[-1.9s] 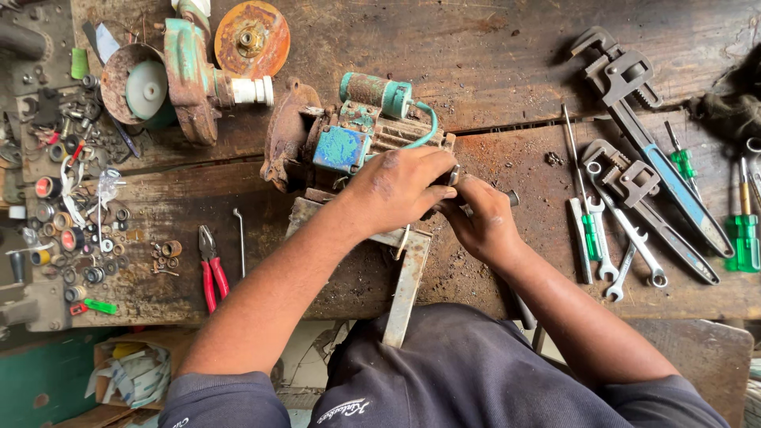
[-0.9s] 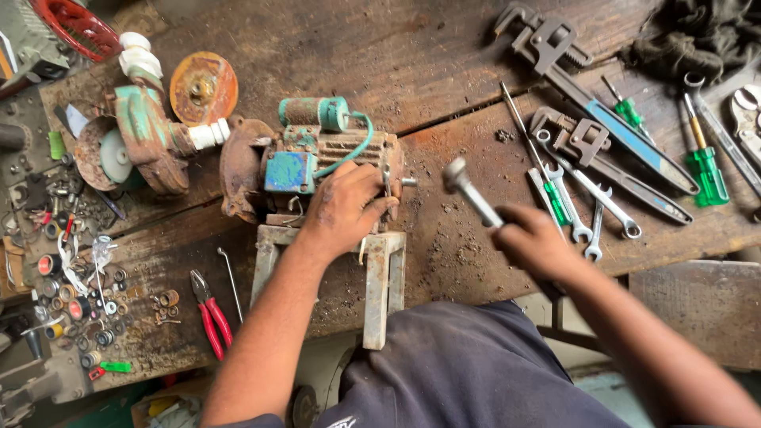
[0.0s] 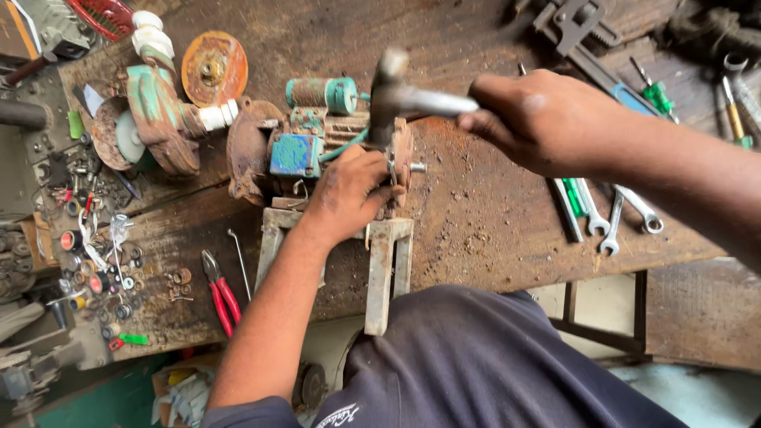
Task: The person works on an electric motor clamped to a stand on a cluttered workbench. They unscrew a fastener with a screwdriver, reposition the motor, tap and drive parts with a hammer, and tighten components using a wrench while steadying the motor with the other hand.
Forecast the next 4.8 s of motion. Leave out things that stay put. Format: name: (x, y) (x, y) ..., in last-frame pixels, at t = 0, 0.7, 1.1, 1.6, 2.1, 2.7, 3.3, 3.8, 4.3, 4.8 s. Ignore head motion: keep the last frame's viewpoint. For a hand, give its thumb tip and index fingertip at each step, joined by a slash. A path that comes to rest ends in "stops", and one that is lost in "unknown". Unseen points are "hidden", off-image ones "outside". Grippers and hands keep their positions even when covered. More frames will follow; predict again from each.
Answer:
ball-peen hammer: (442, 105) (451, 80) (506, 162) (490, 192) (488, 200) (496, 174) (476, 114) (450, 94) (455, 91) (458, 71)
small steel spanner: (392, 170) (386, 176) (374, 183) (353, 199) (356, 197) (357, 190) (385, 159) (412, 149) (405, 152) (401, 155)
left hand: (401, 192)/(392, 178) (394, 194)/(390, 177) (387, 190)/(380, 180) (367, 201)/(362, 202) (369, 199)/(364, 196) (373, 193)/(366, 192) (397, 177)/(378, 165) (420, 174)/(405, 161) (418, 175)/(401, 163) (411, 176)/(401, 165)
right hand: (458, 135)/(483, 119) (471, 110)/(492, 114) (507, 184)/(495, 206) (488, 217)/(484, 235) (486, 227)/(488, 243) (492, 203)/(499, 215) (484, 135)/(489, 146) (473, 100)/(507, 97) (469, 106)/(500, 101) (468, 110)/(498, 102)

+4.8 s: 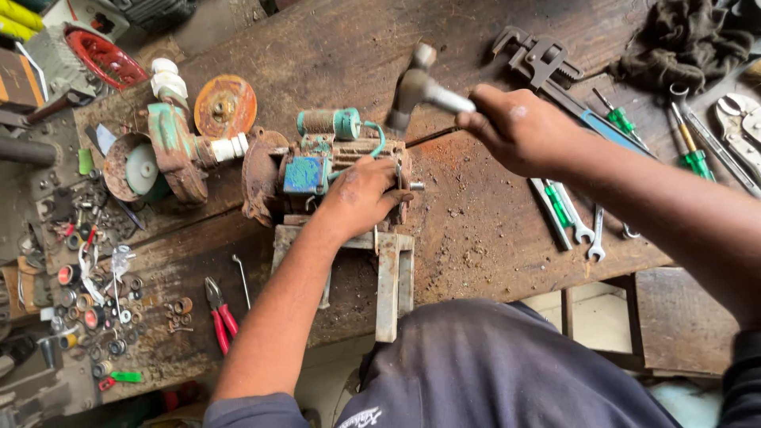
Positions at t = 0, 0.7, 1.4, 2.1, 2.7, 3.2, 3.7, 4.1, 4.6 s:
ball-peen hammer: (449, 101) (443, 121) (445, 95) (476, 91) (487, 128) (462, 149) (440, 167) (439, 167) (432, 180)
small steel spanner: (400, 178) (401, 178) (402, 174) (406, 166) (416, 169) (409, 181) (388, 207) (390, 213) (387, 215)
left hand: (410, 196)/(400, 188) (413, 197)/(400, 188) (412, 197)/(399, 190) (412, 193)/(402, 180) (419, 190)/(414, 184) (416, 192)/(398, 193) (398, 221)/(335, 190) (398, 231)/(338, 198) (395, 230)/(337, 198)
right hand: (459, 135)/(484, 128) (459, 132)/(482, 122) (456, 126)/(469, 122) (483, 110)/(487, 117) (480, 141)/(483, 151) (461, 149)/(463, 167) (438, 163)/(436, 182) (438, 170)/(436, 188) (436, 172)/(438, 189)

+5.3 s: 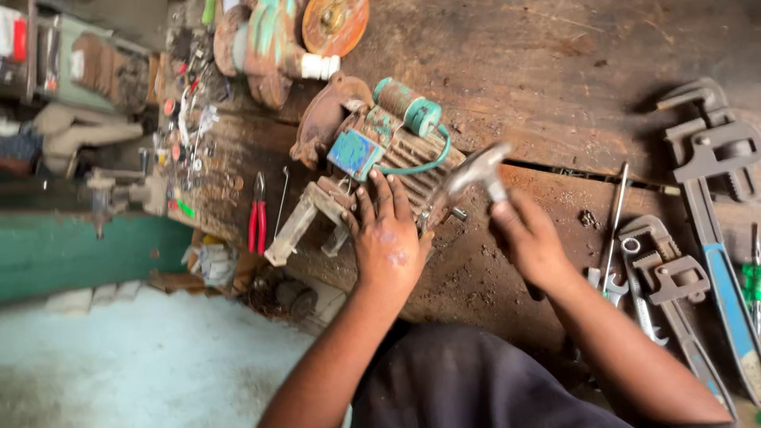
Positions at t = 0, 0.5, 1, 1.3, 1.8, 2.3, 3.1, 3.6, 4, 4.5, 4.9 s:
ball-peen hammer: (499, 200) (507, 184) (481, 203) (493, 192) (493, 196) (490, 199) (508, 221) (608, 278) (579, 316) (557, 270) (570, 273)
small steel spanner: (424, 221) (425, 216) (422, 221) (422, 224) (426, 219) (424, 222) (420, 220) (470, 234) (472, 252) (457, 261) (453, 265)
rusty electric motor on a metal stand: (384, 156) (384, 156) (384, 156) (384, 156) (384, 156) (384, 156) (384, 156) (410, 148) (415, 162) (403, 167) (400, 164)
left hand: (429, 236)/(392, 176) (431, 230)/(389, 169) (430, 231)/(389, 171) (432, 232)/(386, 178) (434, 232)/(394, 203) (433, 230)/(389, 196) (413, 231)/(381, 183) (447, 214)/(473, 230) (446, 235)/(468, 246) (436, 239)/(452, 251) (435, 236)/(447, 253)
right hand: (500, 202)/(496, 218) (488, 204)/(489, 200) (484, 205)/(490, 206) (498, 196)/(493, 207) (499, 198)/(493, 210) (498, 196)/(493, 196) (509, 226)/(500, 229) (609, 292)/(593, 287) (567, 339)/(569, 334) (536, 292)/(550, 311) (553, 294)/(568, 299)

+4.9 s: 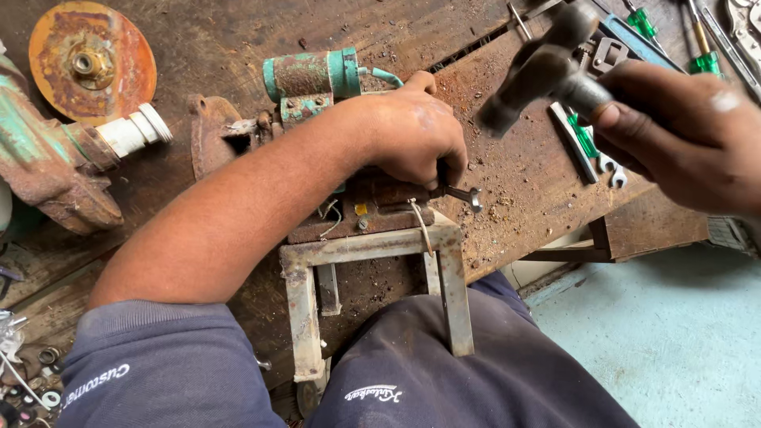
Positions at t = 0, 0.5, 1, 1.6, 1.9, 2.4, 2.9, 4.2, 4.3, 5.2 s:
ball-peen hammer: (580, 93) (555, 127) (606, 124) (575, 182) (635, 130) (652, 126) (625, 177) (632, 207) (666, 188) (499, 141)
small steel spanner: (460, 195) (462, 201) (463, 206) (459, 207) (460, 211) (462, 215) (462, 217) (455, 220) (453, 216) (423, 211)
left hand: (424, 186)/(445, 191) (423, 183)/(443, 190) (425, 184)/(446, 197) (423, 182)/(443, 197) (424, 181)/(445, 197) (424, 180)/(444, 197) (426, 178)/(444, 194) (429, 179)/(454, 190) (439, 167)/(464, 157) (435, 237)/(419, 253)
right hand: (592, 118)/(590, 118) (599, 127)/(601, 127) (607, 160)/(610, 161) (623, 193)/(615, 185) (629, 179)/(624, 174) (637, 180)/(626, 185) (601, 215)/(598, 201) (630, 235)/(617, 228) (658, 210)/(646, 212) (491, 173)/(497, 151)

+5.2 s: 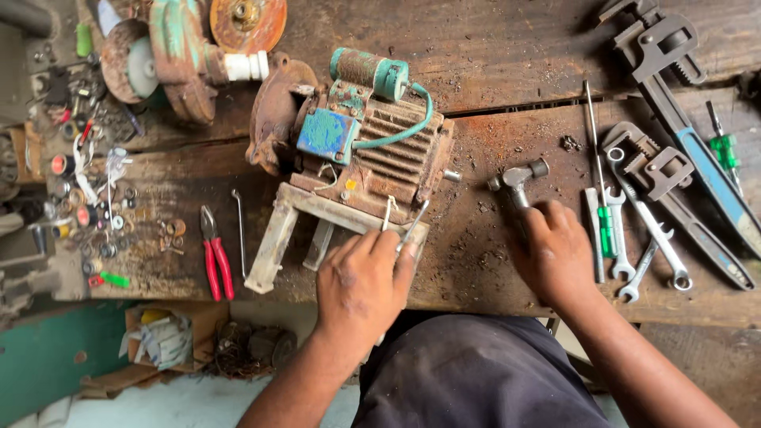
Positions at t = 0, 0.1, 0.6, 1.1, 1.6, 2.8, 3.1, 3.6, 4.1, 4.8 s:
small steel spanner: (414, 225) (412, 223) (414, 225) (413, 229) (415, 219) (469, 158) (474, 160) (501, 178) (500, 235) (491, 261)
left hand: (409, 249)/(391, 255) (408, 247)/(391, 253) (419, 239)/(404, 247) (419, 240)/(398, 249) (412, 245)/(396, 252) (389, 169)/(385, 128) (402, 192)/(422, 118) (437, 187)/(470, 121) (439, 190)/(473, 128) (447, 191)/(476, 129)
right hand: (507, 231)/(521, 214) (485, 231)/(495, 206) (430, 236)/(419, 204) (432, 236)/(414, 212) (467, 226)/(468, 196) (452, 174)/(453, 172) (452, 178)/(458, 172) (460, 193)/(471, 194) (479, 220)/(478, 222) (470, 246)/(472, 236)

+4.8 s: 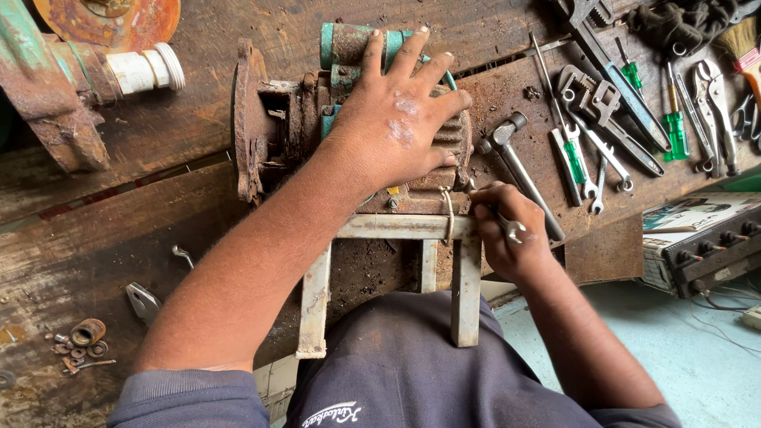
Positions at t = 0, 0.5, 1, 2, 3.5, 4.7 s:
small steel spanner: (497, 215) (487, 207) (482, 205) (477, 201) (417, 148) (401, 147)
left hand: (447, 162)/(461, 92) (449, 162)/(458, 93) (448, 158)/(459, 88) (445, 160)/(457, 86) (431, 219)/(408, 169) (401, 201)/(339, 142)
right hand: (483, 207)/(479, 198) (504, 234)/(503, 205) (491, 225)/(486, 208) (460, 225)/(481, 206) (422, 101)/(408, 123) (410, 107)/(395, 124)

